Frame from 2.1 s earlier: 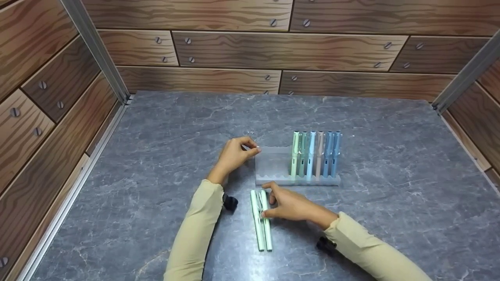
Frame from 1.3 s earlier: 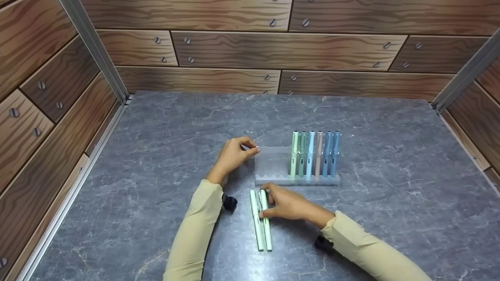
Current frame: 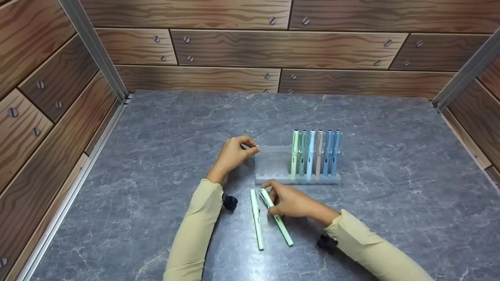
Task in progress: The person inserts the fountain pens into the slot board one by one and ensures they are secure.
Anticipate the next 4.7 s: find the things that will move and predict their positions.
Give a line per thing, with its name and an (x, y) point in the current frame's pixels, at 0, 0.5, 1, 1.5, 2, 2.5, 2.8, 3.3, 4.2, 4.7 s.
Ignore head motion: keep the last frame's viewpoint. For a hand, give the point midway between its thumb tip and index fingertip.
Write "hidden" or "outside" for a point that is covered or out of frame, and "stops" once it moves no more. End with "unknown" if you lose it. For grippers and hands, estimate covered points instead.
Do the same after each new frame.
mint green fountain pen: (277, 218) (279, 211) (283, 201) (286, 187) (288, 177) (288, 165) (289, 160) stops
right hand: (272, 202) (275, 194) (280, 183) (288, 171) (292, 163) (295, 154) (297, 149) (297, 148) (294, 151) (294, 151)

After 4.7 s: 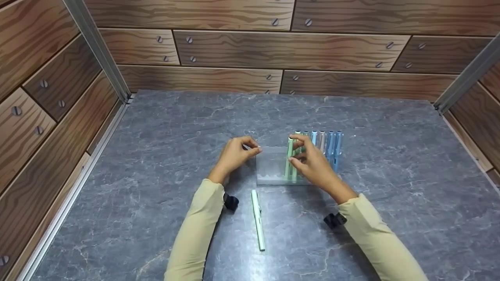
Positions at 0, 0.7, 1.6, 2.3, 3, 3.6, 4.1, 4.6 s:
right hand: (295, 152) (294, 147) (293, 155) (275, 181) (267, 198) (265, 203) stops

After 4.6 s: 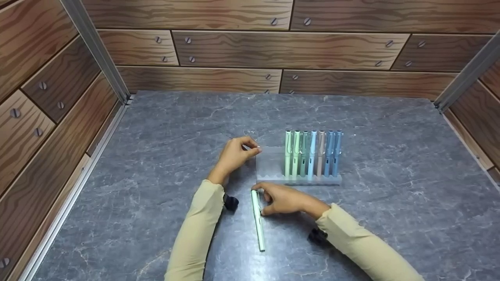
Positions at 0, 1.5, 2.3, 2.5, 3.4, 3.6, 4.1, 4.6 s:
mint green fountain pen: (258, 220) (263, 213) (272, 201) (275, 198) (281, 175) (282, 171) (283, 165) (283, 157)
right hand: (264, 203) (268, 196) (279, 183) (280, 181) (288, 160) (289, 157) (291, 152) (291, 147)

